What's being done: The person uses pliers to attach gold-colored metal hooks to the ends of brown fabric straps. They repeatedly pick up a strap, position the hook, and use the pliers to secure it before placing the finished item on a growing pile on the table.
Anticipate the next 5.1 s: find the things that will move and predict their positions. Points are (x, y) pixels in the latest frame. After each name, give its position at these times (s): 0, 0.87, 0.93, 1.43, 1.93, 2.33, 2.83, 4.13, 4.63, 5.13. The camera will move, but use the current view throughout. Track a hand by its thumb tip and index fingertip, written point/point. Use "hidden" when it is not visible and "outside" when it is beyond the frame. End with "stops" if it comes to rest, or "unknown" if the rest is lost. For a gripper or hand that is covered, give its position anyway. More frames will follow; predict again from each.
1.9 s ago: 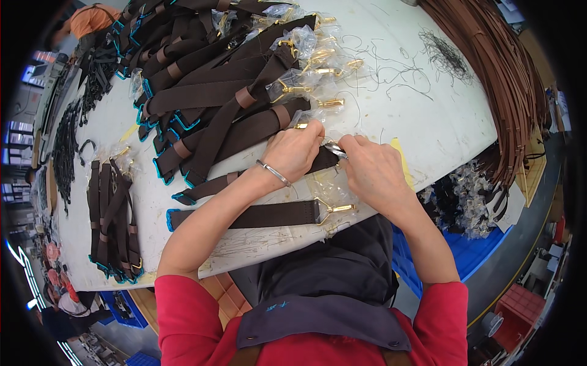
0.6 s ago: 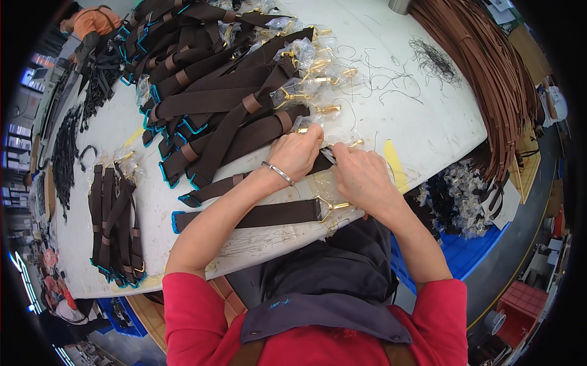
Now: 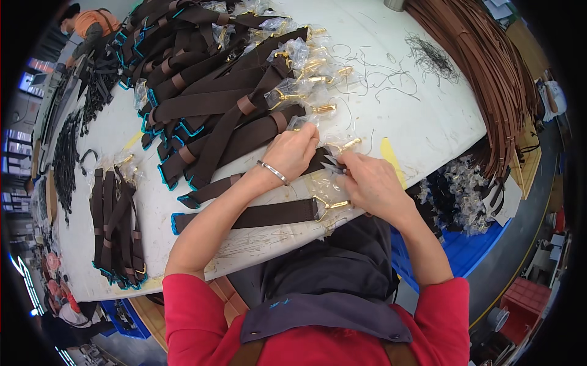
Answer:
small metal snips (pliers): (336, 166) (335, 169) (333, 168) (332, 169) (331, 168) (338, 147) (357, 139) (324, 153) (340, 161) (354, 160)
left hand: (316, 138)/(312, 136) (315, 135)/(314, 141) (313, 131)/(313, 138) (310, 135)/(311, 143) (313, 133)/(313, 142) (299, 128)/(303, 133) (312, 158)/(310, 143) (312, 143)/(310, 140) (317, 124)/(316, 130) (320, 172)/(322, 157)
right hand: (345, 175)/(347, 164) (344, 181)/(345, 172) (342, 177)/(346, 168) (340, 179)/(346, 170) (339, 177)/(345, 170) (343, 156)/(347, 146) (364, 145)/(367, 134) (336, 163)/(337, 155) (347, 168)/(350, 157) (354, 172)/(359, 163)

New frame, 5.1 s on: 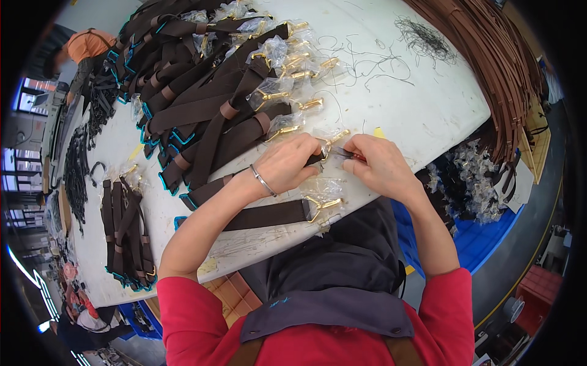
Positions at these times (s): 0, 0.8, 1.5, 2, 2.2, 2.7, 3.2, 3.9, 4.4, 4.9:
small metal snips (pliers): (348, 154) (327, 163) (329, 164) (347, 143) (346, 134) (364, 131) (333, 195) (274, 105) (341, 126) (351, 135)
brown strap with gold hook: (253, 177) (252, 176) (254, 174) (252, 176) (252, 173) (247, 188) (229, 218) (55, 166) (122, 229) (103, 250)
brown strap with gold hook: (251, 218) (251, 218) (251, 218) (251, 218) (251, 218) (251, 218) (238, 224) (58, 169) (129, 231) (106, 253)
left hand: (314, 168)/(314, 153) (310, 153)/(309, 153) (312, 151)/(309, 150) (312, 79)/(315, 87) (297, 164)/(291, 139) (248, 205)/(235, 182) (234, 238)/(220, 205) (66, 180)/(57, 180) (150, 232)/(130, 222) (177, 185)/(169, 176)
right hand: (348, 166)/(353, 156) (345, 176)/(343, 168) (343, 175)/(341, 162) (346, 151)/(348, 132) (344, 141)/(346, 135) (353, 145)/(357, 155) (328, 211)/(330, 187) (262, 130)/(250, 111) (327, 138)/(315, 119) (344, 138)/(332, 118)

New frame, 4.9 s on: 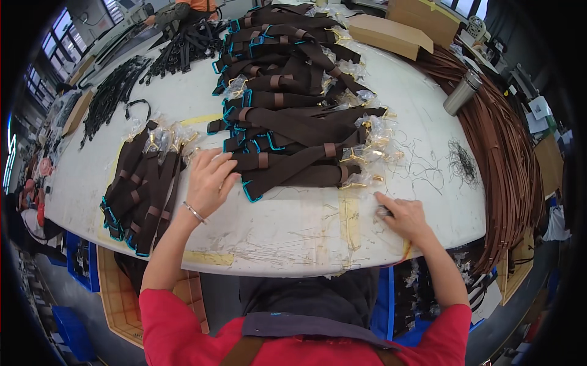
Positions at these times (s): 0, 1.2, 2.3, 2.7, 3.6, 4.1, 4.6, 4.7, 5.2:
small metal snips (pliers): (385, 211) (383, 152) (383, 212) (361, 211) (357, 213) (353, 213) (351, 212) (351, 212) (373, 226)
brown strap with gold hook: (305, 159) (305, 151) (290, 214) (288, 214) (287, 213) (287, 213) (287, 212) (287, 212) (308, 224)
left hand: (236, 174)/(235, 163) (267, 166)/(260, 164) (343, 218)/(347, 211) (341, 210)/(342, 208) (342, 209)/(344, 206) (339, 205)/(340, 205) (338, 205)/(339, 204) (340, 205)/(340, 204) (344, 197)/(343, 203)
right hand: (379, 211)/(379, 193) (387, 164)/(384, 148) (377, 214)/(381, 209) (367, 217)/(363, 208) (363, 219)/(358, 212) (361, 219)/(356, 211) (358, 219)/(354, 211) (358, 219)/(355, 211) (372, 235)/(374, 222)

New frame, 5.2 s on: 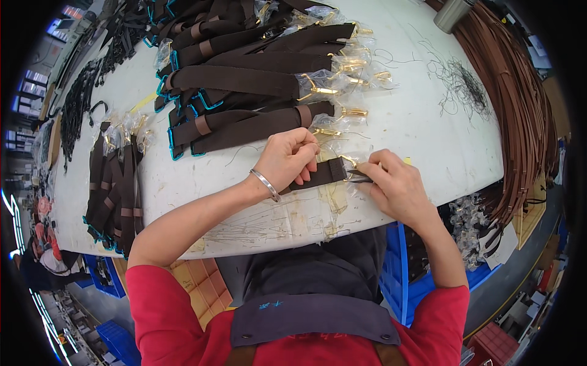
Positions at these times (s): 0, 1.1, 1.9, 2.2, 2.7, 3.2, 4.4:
small metal snips (pliers): (361, 177) (352, 185) (347, 183) (346, 185) (339, 180) (339, 179) (356, 170)
left hand: (315, 145)/(315, 153) (327, 169)/(337, 168) (343, 158)/(344, 143) (320, 184)/(321, 179) (322, 175)/(322, 169) (321, 179)/(322, 175) (318, 165)/(321, 155)
right hand: (362, 188)/(361, 172) (354, 197)/(361, 186) (353, 194)/(359, 191) (350, 197)/(359, 192) (347, 196)/(353, 188) (354, 199)/(353, 189) (358, 181)/(367, 171)

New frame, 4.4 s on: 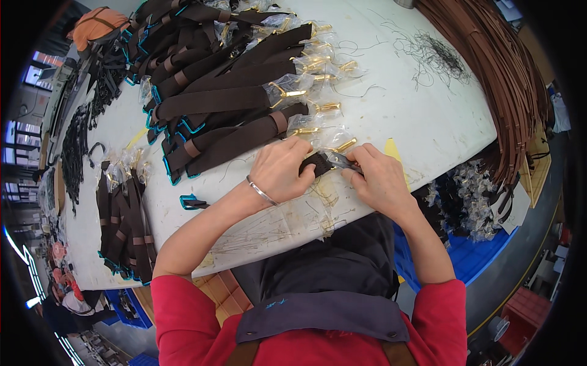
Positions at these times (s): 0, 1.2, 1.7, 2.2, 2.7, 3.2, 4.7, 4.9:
small metal snips (pliers): (343, 162) (328, 158) (319, 159) (318, 159) (321, 157) (321, 156) (335, 176) (335, 175)
left hand: (304, 165)/(305, 155) (305, 153)/(304, 152) (304, 150)/(303, 148) (305, 149)/(304, 148) (305, 149)/(305, 147) (305, 149)/(304, 148) (318, 173)/(311, 166) (318, 167)/(311, 164)
right hand: (347, 172)/(354, 161) (339, 168)/(343, 163) (334, 170)/(334, 163) (334, 173)/(334, 164) (338, 172)/(337, 161) (335, 167)/(336, 159) (341, 188)/(351, 180) (343, 186)/(349, 178)

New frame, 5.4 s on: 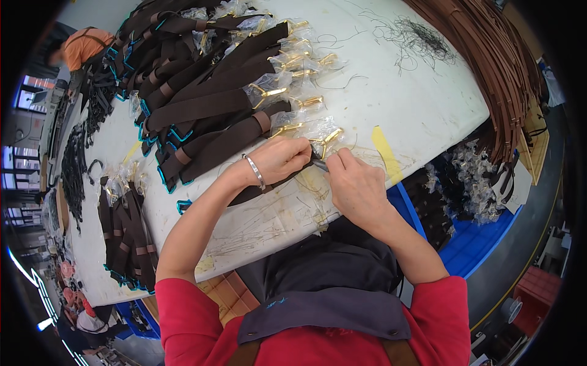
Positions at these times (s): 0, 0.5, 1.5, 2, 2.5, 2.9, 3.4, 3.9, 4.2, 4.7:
small metal snips (pliers): (321, 165) (320, 168) (364, 117) (324, 145) (408, 70) (301, 117) (304, 125) (264, 147) (296, 134) (318, 135)
brown strap with gold hook: (254, 191) (253, 192) (236, 180) (210, 216) stops
brown strap with gold hook: (230, 142) (230, 142) (230, 142) (230, 142) (239, 137) (226, 136) (226, 168) (172, 176) (197, 184) (236, 179)
left hand: (308, 158)/(299, 159) (308, 159)/(300, 158) (234, 201)/(228, 180) (214, 209)/(203, 197) (238, 151)/(229, 132) (221, 154)/(212, 125) (222, 171)/(222, 180) (160, 170)/(181, 176) (181, 188)/(186, 200) (243, 164)/(236, 160)
right hand: (338, 178)/(336, 170) (337, 182)/(335, 172) (352, 137)/(356, 142) (313, 163)/(319, 148) (394, 77)/(403, 76) (304, 130)/(294, 108) (308, 129)/(299, 110) (266, 157)/(252, 129) (300, 146)/(300, 137) (324, 135)/(323, 128)

